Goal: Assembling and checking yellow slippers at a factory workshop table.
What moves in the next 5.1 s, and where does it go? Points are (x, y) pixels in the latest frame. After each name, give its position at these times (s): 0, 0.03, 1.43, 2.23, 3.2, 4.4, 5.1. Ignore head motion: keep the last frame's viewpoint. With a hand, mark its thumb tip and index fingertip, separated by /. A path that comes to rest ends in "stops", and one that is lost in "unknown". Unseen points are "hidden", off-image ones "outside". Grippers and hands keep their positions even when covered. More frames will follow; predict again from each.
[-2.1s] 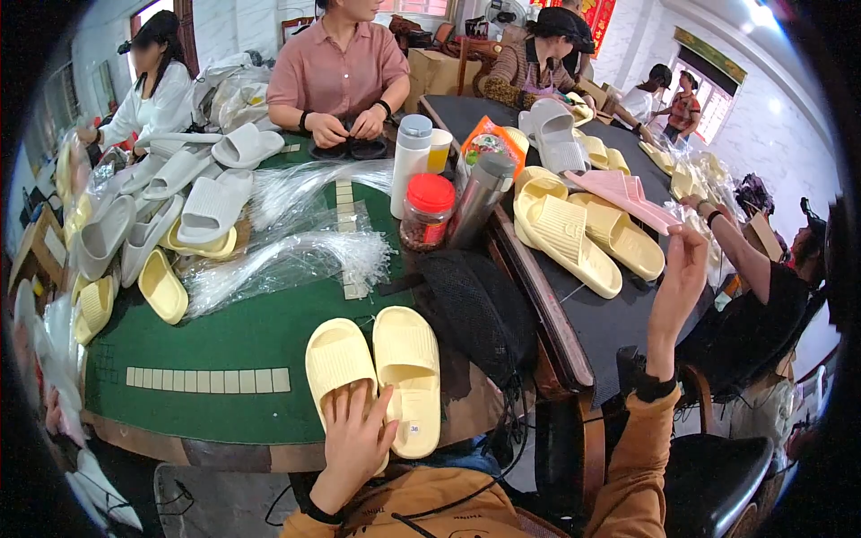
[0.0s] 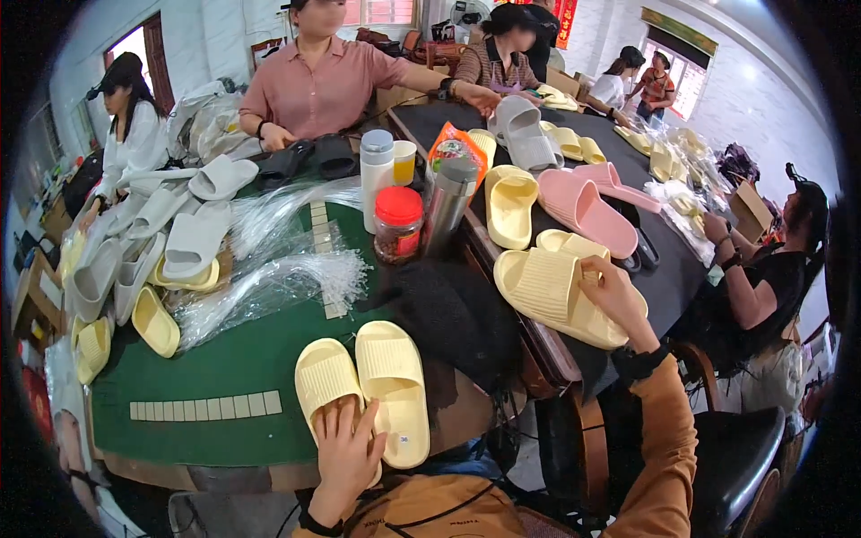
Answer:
pair of yellow slippers with sticker: (363, 391) (363, 391) (210, 437) (118, 391) stops
pair of yellow slippers: (565, 286) (564, 286) (605, 266) (344, 388) (330, 386) stops
pair of black slippers: (308, 159) (308, 159) (308, 159) (308, 159) (308, 159) (67, 303) (69, 358)
left hand: (383, 437)/(372, 405) (383, 437)/(372, 405) (232, 467)/(218, 434) (194, 419)/(182, 398) (186, 286)/(180, 252) (91, 380)/(78, 352) (199, 251)/(187, 224)
right hand: (583, 284)/(583, 269) (585, 285)/(586, 270) (622, 277)/(622, 250) (365, 389)/(366, 371) (304, 342)/(297, 329) (315, 357)/(308, 344) (323, 357)/(310, 342)

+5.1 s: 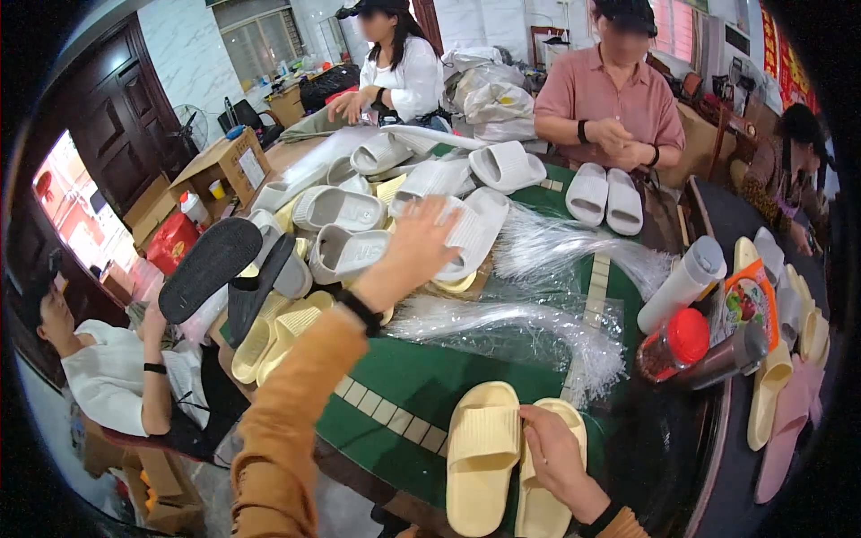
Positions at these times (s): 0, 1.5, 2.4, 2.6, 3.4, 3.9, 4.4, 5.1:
pair of yellow slippers: (517, 460) (517, 460) (517, 460) (517, 460) (512, 468) (507, 461) (509, 478) (515, 492)
pair of black slippers: (235, 276) (235, 276) (245, 301) (255, 303) (254, 324) stops
pair of grey slippers: (467, 231) (305, 268) (321, 267) stops
left hand: (458, 247)/(456, 212) (307, 283)/(301, 258) (264, 319)/(266, 296) (270, 326)/(271, 301) (478, 509)/(493, 485) (504, 486)/(514, 445) (497, 515)/(513, 477) (512, 526)/(524, 491)
right hand: (527, 434)/(526, 414) (532, 429)/(526, 411) (531, 425)/(527, 409) (526, 427)/(524, 409) (618, 470)/(622, 457) (566, 475)/(585, 453) (560, 494)/(590, 460) (627, 467)/(627, 450)

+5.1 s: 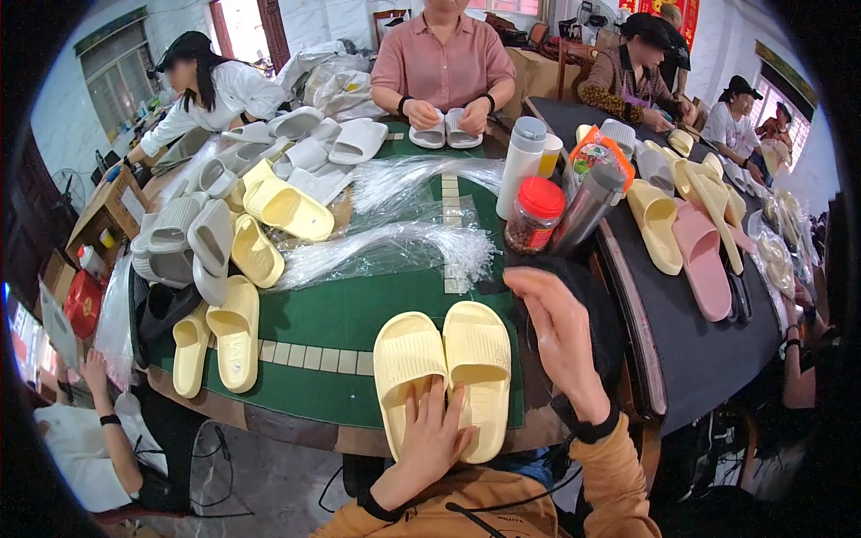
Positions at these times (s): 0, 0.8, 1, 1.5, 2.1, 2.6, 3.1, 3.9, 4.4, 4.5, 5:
thin clear plastic tie: (509, 278) (529, 332) (526, 325) (459, 358) (467, 380) (540, 400) (493, 476) (456, 414) (454, 386) (454, 387) (444, 318)
left hand: (471, 430)/(459, 386) (470, 429)/(458, 387) (470, 429)/(457, 386) (459, 431)/(456, 393) (449, 399)/(453, 378) (435, 408)/(433, 397) (433, 491)/(427, 484) (420, 445)/(412, 443) (441, 406)/(428, 403) (443, 403)/(430, 400) (446, 396)/(431, 394)
right hand: (527, 299)/(514, 281) (524, 329)/(503, 331) (528, 319)/(510, 315) (472, 345)/(461, 343) (492, 368)/(480, 370) (579, 376)/(570, 380) (521, 414)/(520, 392) (484, 416)/(486, 386) (477, 422)/(487, 378) (487, 413)/(491, 381) (471, 303)/(460, 304)

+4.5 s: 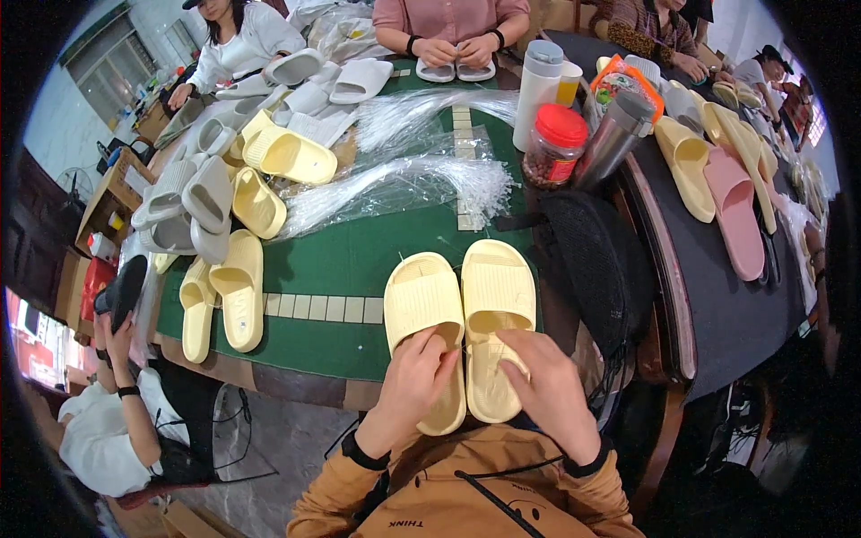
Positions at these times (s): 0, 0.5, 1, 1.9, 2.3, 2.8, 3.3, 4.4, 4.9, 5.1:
thin clear plastic tie: (468, 336) (457, 260) (418, 260) (434, 280) (439, 267) (446, 264) stops
left hand: (456, 354)/(442, 351) (461, 346)/(445, 344) (462, 346)/(446, 342) (419, 323)/(422, 301) (437, 278)/(441, 254) (430, 266)/(433, 263) (431, 267)/(434, 263) (444, 278)/(444, 271) stops
right hand: (504, 367)/(508, 330) (486, 242)/(475, 244) (430, 256)/(430, 255) (446, 272)/(441, 268) (448, 270)/(440, 262) (465, 256)/(465, 234) (465, 259)/(456, 247) (459, 270)/(455, 263) stops

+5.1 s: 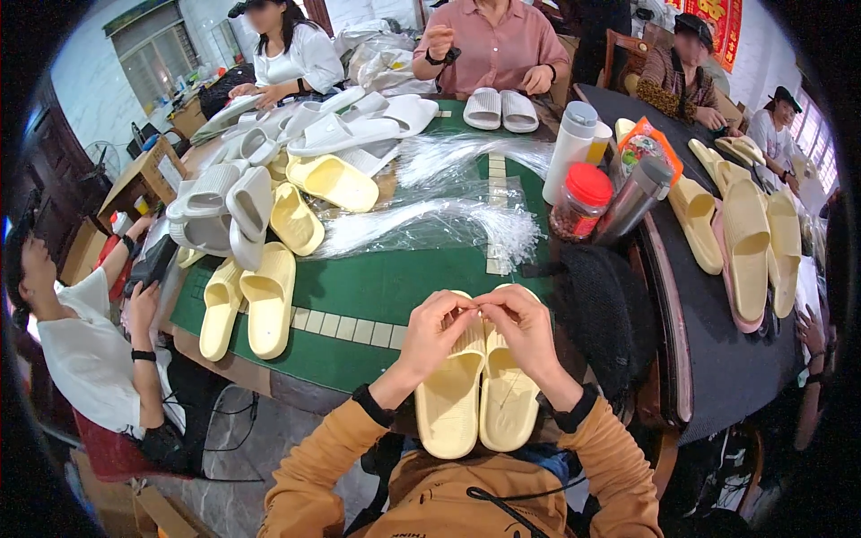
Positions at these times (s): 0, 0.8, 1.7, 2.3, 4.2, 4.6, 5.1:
thin clear plastic tie: (476, 304) (475, 303) (493, 300) (486, 307) (453, 322) (458, 318) (481, 315)
left hand: (471, 314)/(470, 308) (470, 313)/(471, 306) (478, 309)/(477, 303) (480, 315)/(477, 309) (449, 324)/(445, 320) (451, 322)/(449, 318) (469, 321)/(467, 315)
right hand: (486, 310)/(480, 301) (489, 308)/(484, 300) (509, 297)/(506, 292) (497, 309)/(492, 305) (464, 323)/(463, 319) (467, 320)/(464, 315) (493, 314)/(488, 314)

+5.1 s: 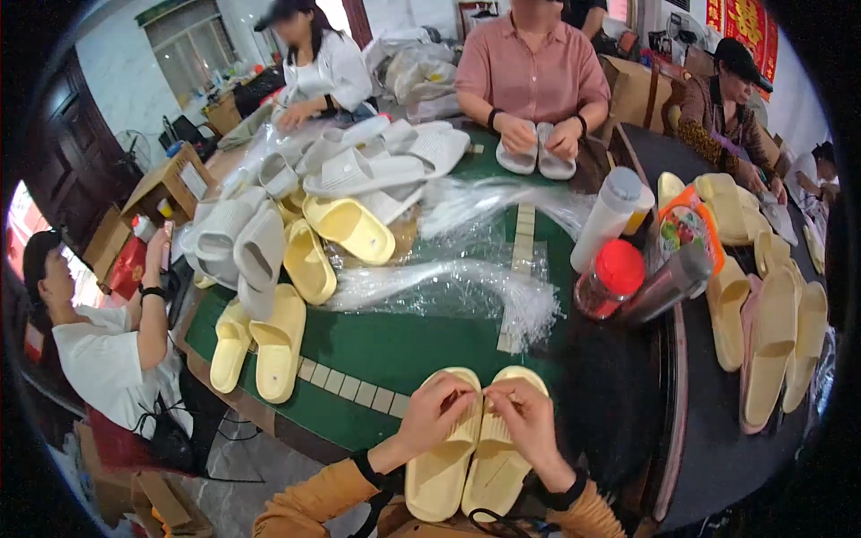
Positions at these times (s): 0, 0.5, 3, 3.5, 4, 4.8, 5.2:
pair of yellow slippers: (475, 443) (475, 443) (475, 431) (477, 432) (436, 428) (226, 344) (203, 317)
thin clear plastic tie: (482, 393) (488, 376) hidden hidden hidden hidden hidden
left hand: (469, 397)/(468, 390) (464, 380)/(466, 378) (480, 476)/(486, 445) (478, 473)/(489, 440) (425, 460)/(446, 437) (228, 381)/(220, 362) (197, 321)/(201, 316)
right hand: (494, 395)/(489, 393) (521, 370)/(516, 368) unknown

